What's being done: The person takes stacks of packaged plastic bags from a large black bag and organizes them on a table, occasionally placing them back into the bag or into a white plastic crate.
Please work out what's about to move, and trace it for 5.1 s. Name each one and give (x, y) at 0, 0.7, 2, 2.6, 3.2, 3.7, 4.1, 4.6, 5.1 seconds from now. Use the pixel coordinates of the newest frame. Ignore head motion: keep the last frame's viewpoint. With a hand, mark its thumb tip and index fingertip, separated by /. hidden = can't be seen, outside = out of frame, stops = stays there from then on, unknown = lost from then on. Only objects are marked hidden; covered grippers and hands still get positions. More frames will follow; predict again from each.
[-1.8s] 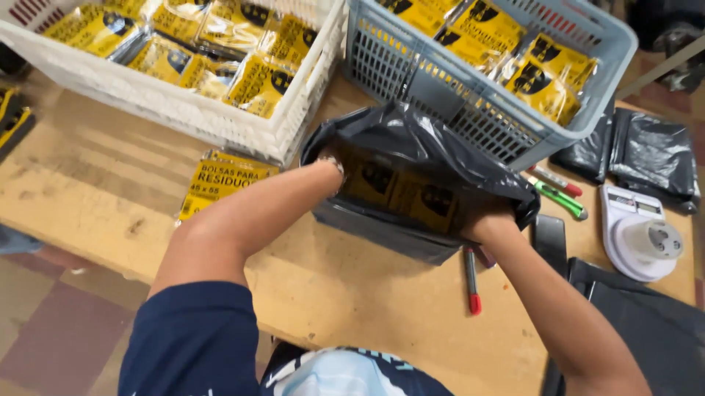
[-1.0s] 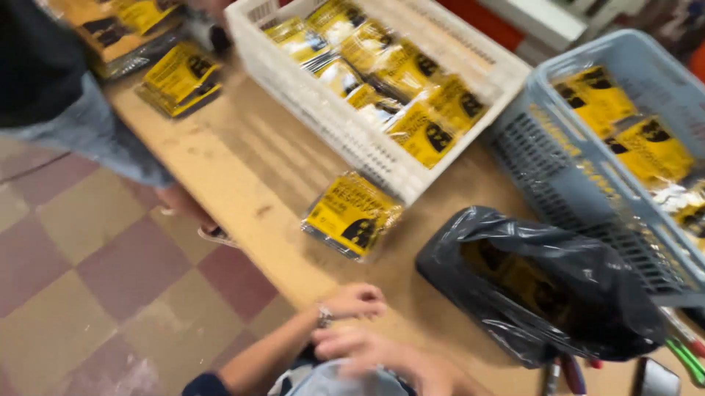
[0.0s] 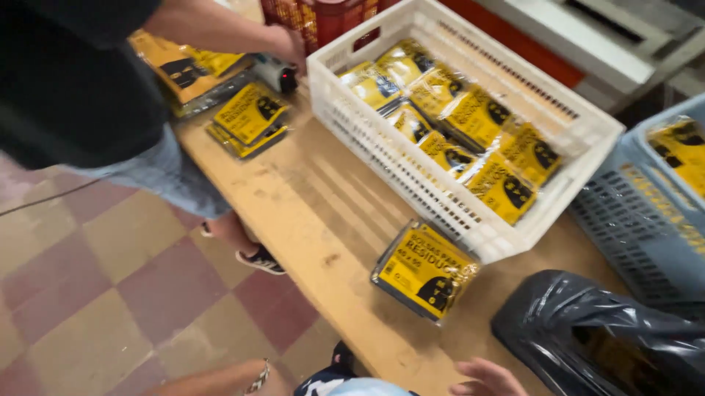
yellow trash bag packets: (426, 270) (419, 269) (413, 274) (419, 272) (455, 360) (464, 386) (457, 382) (457, 382) hidden
yellow trash bag packets: hidden hidden hidden hidden (416, 266) (416, 266) (412, 267) (423, 274) (466, 365)
left hand: (296, 390)/(293, 387) (406, 264)/(390, 247) (397, 231)/(394, 229) (412, 240)/(403, 233) (417, 293)/(432, 300) (439, 346)/(441, 330) (389, 249)/(378, 241) (413, 259)/(404, 246) (448, 330)/(440, 310)
right hand: outside/(466, 365) (431, 296)/(449, 287) (439, 296)/(442, 292) (445, 289)/(452, 286) (486, 372)/(493, 388) outside (445, 308)/(462, 301) (439, 294)/(453, 289) (500, 379)/(503, 379)

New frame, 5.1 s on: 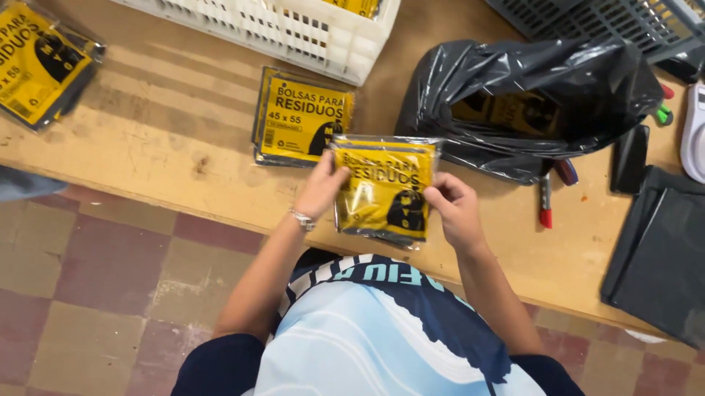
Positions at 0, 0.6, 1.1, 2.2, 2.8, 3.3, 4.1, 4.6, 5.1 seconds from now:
yellow trash bag packets: (305, 119) (305, 119) (311, 118) (410, 199) (398, 202) (398, 202) hidden hidden hidden
yellow trash bag packets: hidden hidden hidden (306, 115) (306, 115) (309, 117) (402, 201) stops
yellow trash bag packet: hidden hidden hidden hidden hidden hidden (299, 127) (300, 127) (278, 163)
left hand: (356, 167)/(345, 150) (312, 134)/(295, 128) (292, 117)/(278, 115) (370, 183)/(365, 163) (278, 116)/(256, 109) (288, 113)/(268, 101) (379, 190)/(368, 170) (278, 131)/(259, 129) (252, 171)/(250, 166)
right hand: (417, 187)/(420, 186) (402, 188)/(412, 177) (318, 161)/(321, 138) (443, 194)/(448, 193) (372, 169)/(380, 154) (333, 130)/(343, 110) (430, 205)/(434, 207) (360, 72)/(365, 67) outside

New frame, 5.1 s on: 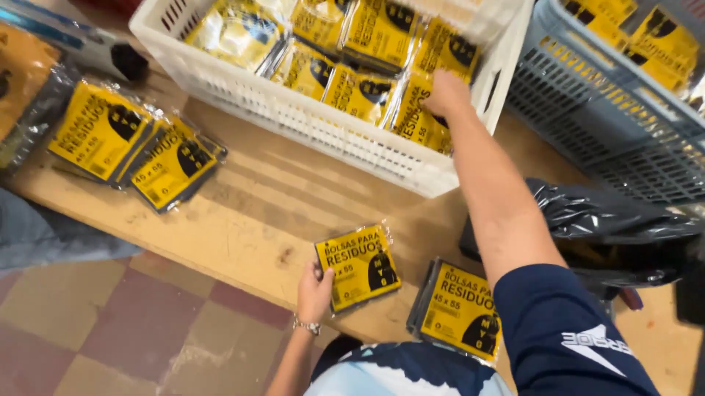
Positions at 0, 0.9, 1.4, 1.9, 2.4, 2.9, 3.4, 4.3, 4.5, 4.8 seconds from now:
large black plastic bag: (606, 236) (606, 236) (606, 236) (606, 236) (606, 236) (606, 236) (606, 236) (606, 236) (596, 240) (632, 258)
yellow trash bag packet: (358, 266) (359, 287) (465, 263) hidden hidden hidden hidden hidden hidden hidden
yellow trash bag packets: (424, 116) (348, 258) (460, 306) (502, 331) (482, 322) (487, 324) (472, 345) (611, 278) (572, 261) (537, 218)
left hand: (330, 269)/(327, 263) (348, 260)/(331, 256) (429, 298)/(413, 275) (451, 305)/(449, 290) (447, 305)/(435, 286) (434, 328)/(407, 302) (433, 354)/(407, 348) (613, 248)/(562, 236) (588, 255)/(519, 250) (626, 300)/(569, 287)
right hand: (423, 104)/(433, 86) (366, 246)/(371, 241) (480, 286)/(484, 301) (521, 331)/(535, 353) (501, 323)/(512, 326) (465, 309)/(474, 271) (465, 347)/(465, 313) (606, 262)/(586, 253) (583, 247)/(563, 242) (550, 210)/(541, 207)

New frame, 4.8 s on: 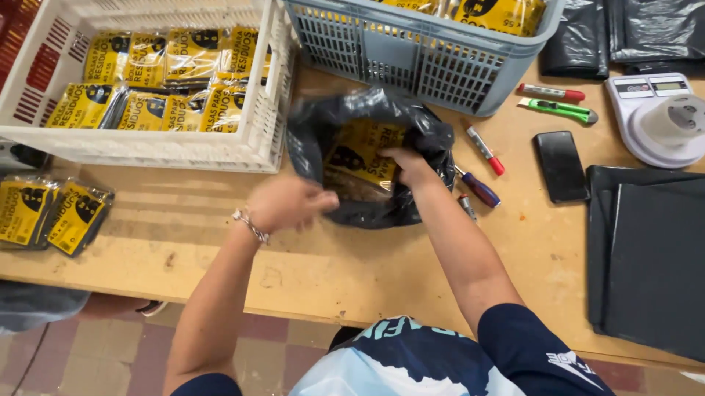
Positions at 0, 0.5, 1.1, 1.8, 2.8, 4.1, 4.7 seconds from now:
large black plastic bag: (369, 157) (378, 142) (374, 165) (374, 160) (370, 144) (383, 151) (383, 151)
yellow trash bag packets: (363, 157) (367, 159) (365, 168) (362, 162) (340, 151) hidden hidden
yellow trash bag packets: hidden hidden hidden hidden hidden (230, 114) (204, 107)
left hand: (335, 193)/(320, 201) (319, 109)/(318, 114) (297, 125)/(302, 122) (304, 105)/(304, 94) (341, 189)/(340, 188) (231, 256)/(233, 253) (225, 249)/(227, 249)
right hand: (374, 146)/(385, 147) (365, 148)/(381, 147) (360, 137)/(386, 146) (340, 157)/(366, 148) (373, 178)/(391, 159) (213, 120)/(232, 90) (194, 116)/(201, 82)

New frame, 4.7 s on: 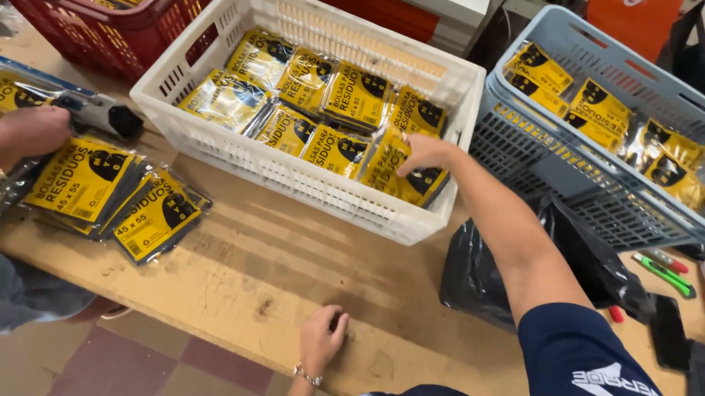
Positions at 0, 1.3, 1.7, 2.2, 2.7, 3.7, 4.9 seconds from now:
yellow trash bag packets: (402, 167) (382, 318) (407, 329) (415, 343) (412, 358) (505, 393) (500, 386)
yellow trash bag packets: hidden hidden hidden hidden (482, 371) (482, 371) (394, 326)
left hand: (345, 316)/(343, 315) (365, 318)/(349, 304) (385, 334)/(381, 324) (390, 345)/(382, 338) (380, 341)/(370, 329) (465, 377)/(459, 349) (366, 321)/(353, 311)
right hand: (398, 176)/(402, 139) (407, 334)/(419, 316) (419, 335)/(425, 321) (439, 341)/(443, 340) (433, 369)/(439, 364) (527, 390)/(541, 381) (404, 334)/(411, 314)

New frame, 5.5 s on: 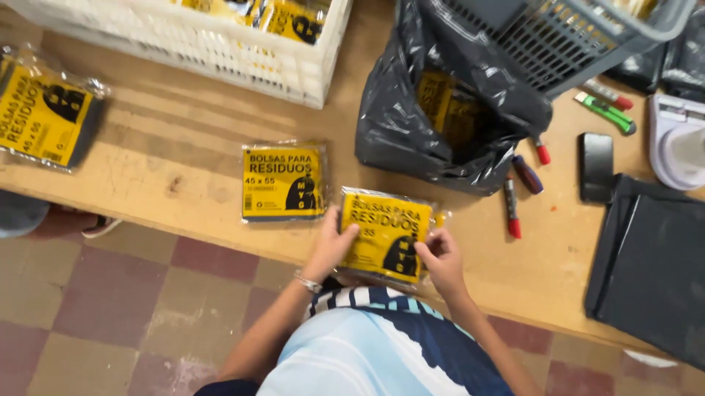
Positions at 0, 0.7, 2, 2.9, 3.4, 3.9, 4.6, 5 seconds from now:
yellow trash bag packets: (386, 235) (417, 253) (417, 253) (411, 234) (406, 235) (411, 245) (411, 239) (411, 238)
right hand: (410, 244)/(421, 244) outside/(603, 361) outside (428, 245)/(439, 238) (424, 252)/(430, 248) (429, 259)/(438, 257) stops

